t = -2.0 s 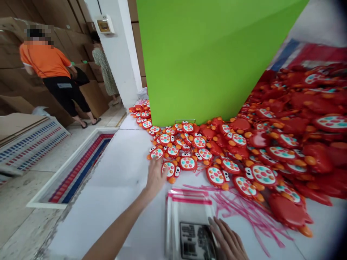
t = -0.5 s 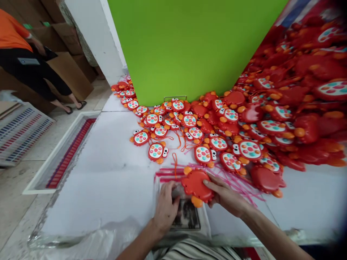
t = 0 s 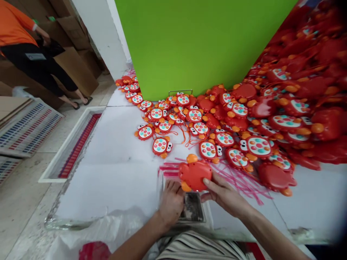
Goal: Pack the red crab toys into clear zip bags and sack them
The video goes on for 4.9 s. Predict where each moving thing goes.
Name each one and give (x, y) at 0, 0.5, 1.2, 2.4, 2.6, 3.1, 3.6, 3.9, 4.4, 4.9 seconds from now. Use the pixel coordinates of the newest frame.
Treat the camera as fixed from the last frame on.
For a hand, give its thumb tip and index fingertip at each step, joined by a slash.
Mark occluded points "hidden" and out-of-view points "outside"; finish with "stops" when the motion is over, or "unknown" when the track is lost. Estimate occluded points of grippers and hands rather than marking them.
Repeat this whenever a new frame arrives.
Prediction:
red crab toy: (195, 175) (189, 181) (190, 203) (192, 218) (191, 217) (193, 214) (190, 210) stops
clear zip bag: (187, 202) (187, 206) (187, 202) (189, 212) (189, 211) (191, 209) (189, 204) (189, 206) (188, 205) (188, 211)
left hand: (184, 192)/(188, 190) (186, 195)/(186, 197) (174, 179)/(175, 184) (177, 186)/(184, 187) (176, 187)/(184, 187) (176, 187)/(182, 190) (173, 187)/(174, 187) (175, 188)/(175, 189) (175, 188)/(174, 189) (170, 192)/(169, 196)
right hand: (202, 181)/(195, 169) (198, 183)/(194, 169) (196, 191)/(190, 189) (182, 185)/(179, 187) (181, 185)/(179, 187) (192, 180)/(189, 181) (257, 197)/(258, 200) (231, 186)/(225, 178) (198, 186)/(199, 186) (210, 189)/(206, 196)

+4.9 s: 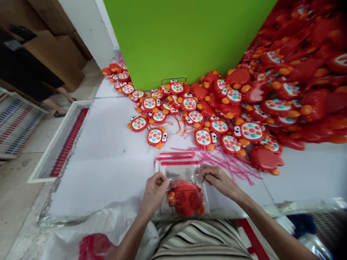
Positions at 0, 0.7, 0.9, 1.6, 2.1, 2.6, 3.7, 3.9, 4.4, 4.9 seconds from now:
red crab toy: (187, 198) (53, 142) hidden hidden hidden hidden hidden hidden hidden hidden
red crab toy: (156, 136) (155, 131) (166, 132) (195, 166) (189, 168) (184, 172) (186, 203) (187, 201) stops
clear zip bag: (185, 196) (53, 142) hidden hidden hidden hidden hidden hidden hidden hidden
clear zip bag: hidden (184, 188) (184, 188) (186, 193) (186, 196) (183, 197) (185, 199) (185, 197) stops
left hand: (167, 181)/(166, 185) (179, 182)/(180, 175) (183, 184)/(185, 176) (180, 181)/(183, 179) (180, 181)/(185, 178) (165, 178)/(167, 175) (173, 177)/(180, 176) (173, 177)/(179, 177) (170, 177)/(169, 178) (170, 177)/(168, 177)
right hand: (206, 175)/(202, 181) (157, 143)/(147, 133) (167, 134)/(165, 126) (199, 163)/(195, 156) (199, 170)/(190, 158) (195, 175)/(190, 159) (177, 172)/(174, 175) (186, 168)/(184, 170) (239, 175)/(238, 177) (195, 174)/(196, 173)

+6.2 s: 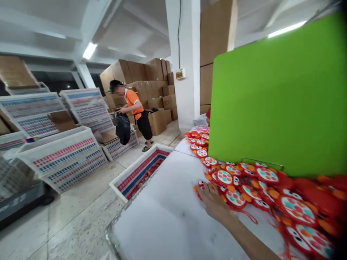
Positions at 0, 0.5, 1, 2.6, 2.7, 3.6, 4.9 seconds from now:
red crab toy: (204, 191) (205, 198) outside hidden outside outside outside
right hand: (214, 203)/(198, 187) (215, 208)/(201, 195) outside/(252, 249) unknown

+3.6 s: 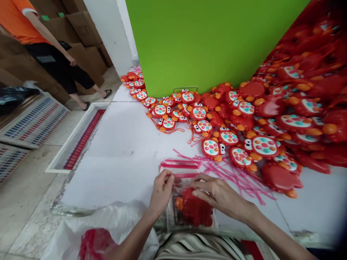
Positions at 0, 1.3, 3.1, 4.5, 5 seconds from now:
left hand: (176, 175)/(176, 181) (175, 183)/(176, 184) unknown
right hand: (193, 192)/(191, 195) (263, 189)/(265, 193) (215, 175)/(203, 167) (239, 177)/(231, 166) (238, 182)/(226, 170)

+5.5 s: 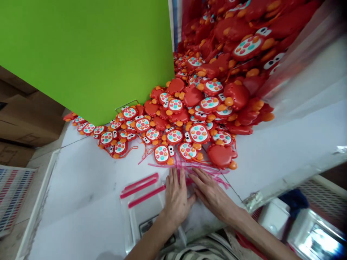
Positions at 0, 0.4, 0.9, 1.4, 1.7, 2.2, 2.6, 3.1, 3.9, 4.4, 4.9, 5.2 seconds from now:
bunch of pink plastic strips: (195, 176) (204, 174) (191, 176) (189, 178) (188, 178) (195, 181) (194, 182) (202, 185) (196, 188) (192, 186) stops
left hand: (192, 193)/(182, 170) (185, 194)/(176, 172) (189, 193)/(179, 171) (183, 193)/(175, 174) (177, 186)/(164, 170) (198, 203)/(186, 177) (192, 195)/(182, 170) (203, 202)/(197, 178) (187, 197)/(190, 189) (197, 203)/(201, 206) (168, 193)/(168, 178) (161, 189)/(163, 179)
right hand: (197, 186)/(188, 174) (185, 179)/(175, 168) (200, 187)/(194, 173) (201, 186)/(195, 173) (199, 181)/(196, 170) (199, 191)/(192, 177) (199, 190)/(193, 171) (204, 194)/(198, 176) (198, 190)/(192, 170) (203, 205)/(195, 175) (202, 204)/(194, 176) (202, 201)/(194, 176)

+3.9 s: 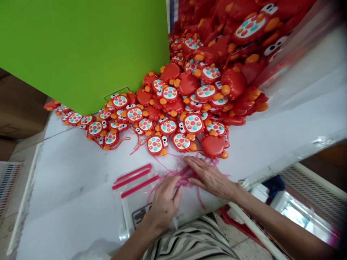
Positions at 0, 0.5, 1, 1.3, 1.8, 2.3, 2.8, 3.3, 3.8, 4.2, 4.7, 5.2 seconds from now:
bunch of pink plastic strips: (187, 177) (184, 176) (182, 178) (182, 178) (182, 178) (181, 179) (179, 178) (179, 178) (180, 178) (185, 176) (181, 177) (180, 178)
left hand: (179, 186)/(182, 178) (188, 191)/(192, 194) (159, 183)/(160, 169) (153, 180)/(155, 169) (140, 178)/(140, 171) (115, 177)/(114, 171) (127, 160)/(130, 160) (145, 168)/(148, 169) (153, 162)/(155, 163) (173, 181)/(175, 180) (162, 172)/(164, 168) (154, 185)/(153, 178)
right hand: (189, 179)/(184, 160) (193, 193)/(187, 165) (192, 192)/(186, 166) (192, 189)/(186, 166) (192, 188)/(185, 167) stops

